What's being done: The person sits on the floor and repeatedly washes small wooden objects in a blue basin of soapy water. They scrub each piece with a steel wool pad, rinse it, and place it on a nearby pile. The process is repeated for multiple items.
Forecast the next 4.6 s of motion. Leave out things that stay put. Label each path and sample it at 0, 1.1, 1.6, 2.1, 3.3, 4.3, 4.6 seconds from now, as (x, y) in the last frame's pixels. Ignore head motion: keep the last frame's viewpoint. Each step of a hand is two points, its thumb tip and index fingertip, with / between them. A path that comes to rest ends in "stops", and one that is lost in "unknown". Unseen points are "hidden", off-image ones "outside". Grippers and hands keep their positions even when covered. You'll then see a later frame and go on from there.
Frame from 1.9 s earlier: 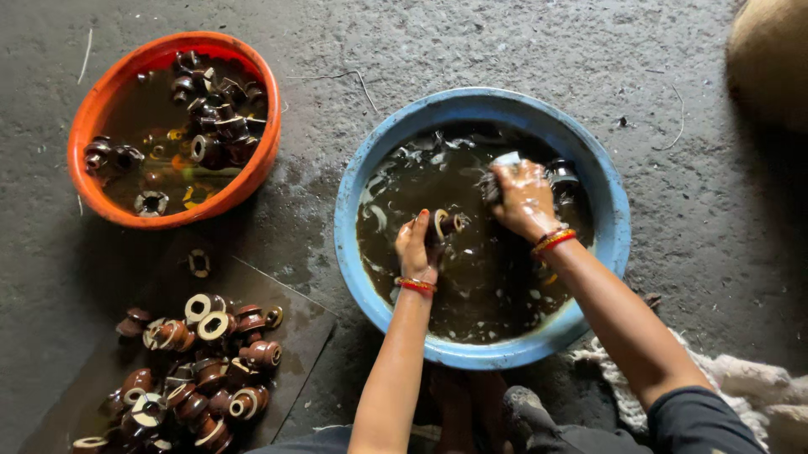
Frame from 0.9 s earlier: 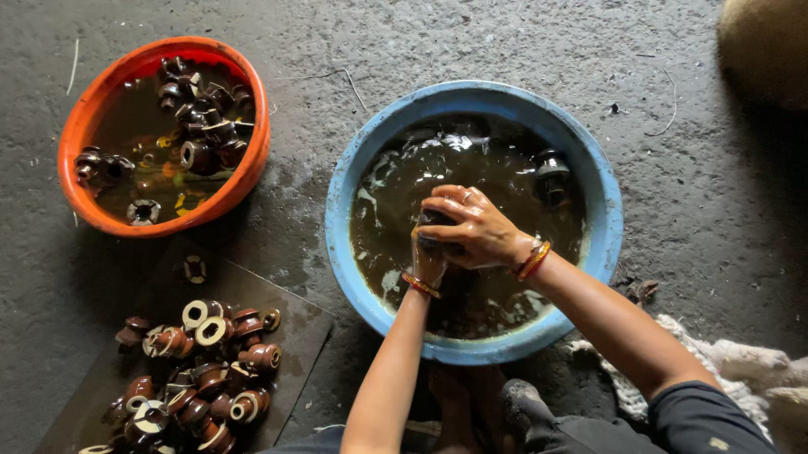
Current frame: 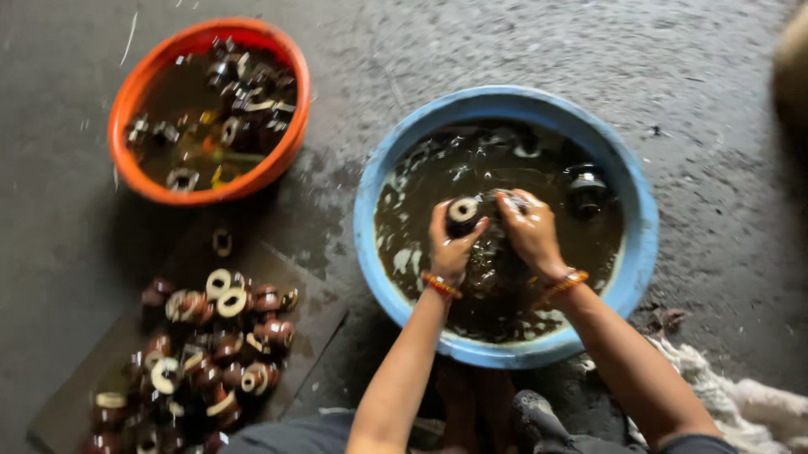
steel wool pad: (508, 208) (541, 206) (565, 200) (557, 209) (473, 204) (504, 187) (492, 194)
glossy brown knob with cream rim: (463, 216) (176, 328) (192, 322) (209, 317) stops
left hand: (488, 223)/(464, 204) (204, 320)/(190, 331) (230, 259)/(224, 266) (497, 282)/(504, 224) (448, 206)/(466, 207) (449, 201)/(452, 201) (429, 198)/(449, 213)
right hand: (500, 197)/(503, 198) (528, 210)/(533, 212) (559, 210)/(567, 203) (546, 215)/(560, 206) (465, 236)/(463, 209) (502, 197)/(518, 176) (497, 227)/(510, 192)

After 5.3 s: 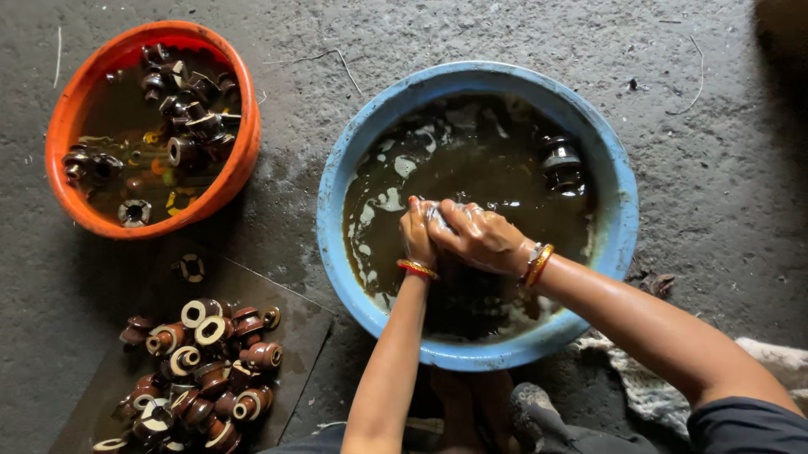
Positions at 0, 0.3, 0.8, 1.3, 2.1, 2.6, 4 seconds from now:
steel wool pad: (437, 217) (443, 218) hidden hidden (470, 199) (484, 176) (471, 225)
dark brown stepped knob: (431, 227) (438, 232) (444, 231) (455, 220) (424, 217) (442, 223) (447, 223)
left hand: (410, 197)/(439, 204) (406, 205)/(430, 203) (421, 197)/(439, 215) (428, 205)/(439, 205) (401, 200)/(424, 199) (428, 204)/(448, 207) (453, 206)/(448, 211)
right hand: (450, 234)/(433, 219) (437, 251)/(432, 204) (452, 224)/(450, 215) (468, 235)/(456, 207) (482, 223)/(472, 180) (482, 178)/(476, 169) (467, 185)/(465, 196)

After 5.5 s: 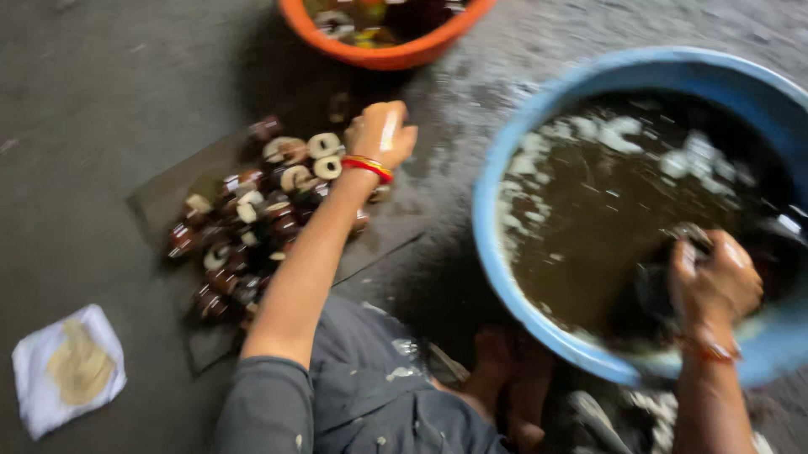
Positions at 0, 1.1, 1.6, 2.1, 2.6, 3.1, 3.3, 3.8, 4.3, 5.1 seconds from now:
steel wool pad: (691, 242) (646, 247) (630, 239) (628, 232) (626, 225) (623, 216) (615, 197) (659, 216) (692, 246) (692, 246)
chipped brown knob with cream end: hidden hidden (584, 196) (587, 200) (591, 205) (574, 222) (576, 216) (595, 207) (604, 207) (599, 218)
left hand: (411, 130)/(398, 124) (590, 154)/(591, 117) (587, 169)/(602, 180) (584, 211)/(612, 207) (574, 180)/(592, 177) (575, 181)/(590, 198) (576, 186)/(608, 199) (572, 179)/(601, 194) (581, 194)/(605, 205) (588, 198)/(608, 208)
right hand: (684, 243)/(698, 250) (632, 241)/(645, 244) (614, 254)/(634, 227) (595, 208)/(607, 197) (640, 211)/(682, 196) (619, 215)/(622, 201) (594, 215)/(602, 203) (660, 211)/(664, 213) (592, 217)/(622, 187) (616, 212)/(620, 198)

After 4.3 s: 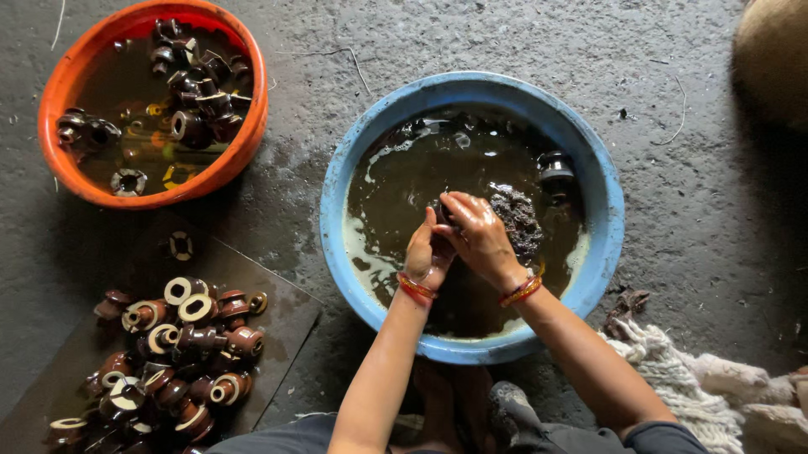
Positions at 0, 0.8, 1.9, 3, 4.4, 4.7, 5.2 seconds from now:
chipped brown knob with cream end: (446, 214) (447, 225) (465, 233) (472, 224) (519, 241) (493, 230) (499, 236)
curved brown shard with pale edge: hidden hidden hidden hidden (522, 232) (570, 199) (667, 132)
left hand: (427, 211)/(450, 210) (432, 212)/(452, 212) (449, 215)/(459, 225) (446, 209)/(462, 205) (510, 234)/(518, 227) (466, 205)/(494, 205) (470, 210)/(507, 218)
right hand: (438, 229)/(443, 196) (453, 215)/(448, 205) (451, 225)/(464, 221) (463, 237)/(477, 204) (569, 203)/(545, 213) (735, 172)/(746, 159) (518, 249)/(514, 220)

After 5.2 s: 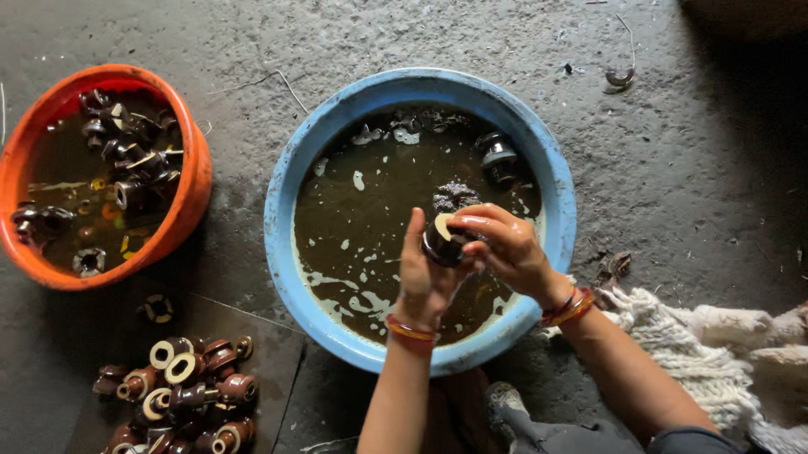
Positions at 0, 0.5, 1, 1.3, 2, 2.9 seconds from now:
chipped brown knob with cream end: (444, 240) (443, 243) (440, 242) (417, 243) (421, 221) (409, 212)
curved dark brown shard: hidden hidden (469, 219) (639, 93) (649, 185) (649, 185)
left hand: (415, 217)/(453, 216) (408, 220)/(432, 226) (407, 226)/(429, 225) (394, 222)/(411, 216) (409, 206)/(416, 202) (390, 205)/(398, 191)
right hand: (460, 253)/(451, 223) (439, 259)/(438, 225) (487, 197)/(467, 205) (597, 106)/(624, 87) (423, 202)/(416, 186) (418, 210)/(406, 198)

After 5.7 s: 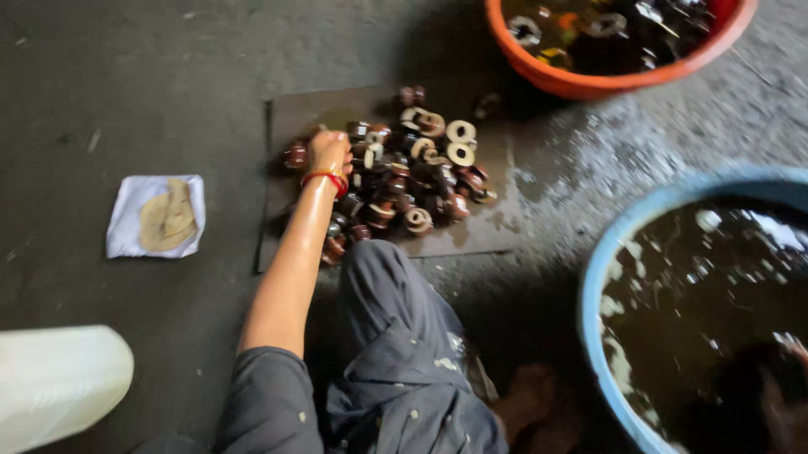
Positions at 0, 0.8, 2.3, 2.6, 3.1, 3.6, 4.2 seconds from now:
small reddish-brown knob: hidden hidden (693, 309) (671, 307) (685, 327) (678, 333) (718, 349)
left hand: (353, 133)/(351, 135) (641, 314)/(677, 262) (716, 264)/(722, 305) (701, 284)/(702, 307) (692, 303)/(693, 318) (707, 310)/(703, 324) (727, 318)/(724, 342)
right hand: (754, 365)/(776, 351) (755, 371)/(789, 359) (763, 349)/(779, 318) (725, 352)/(779, 331) (695, 344)/(740, 326) (777, 355)/(728, 335) (729, 365)/(785, 352)

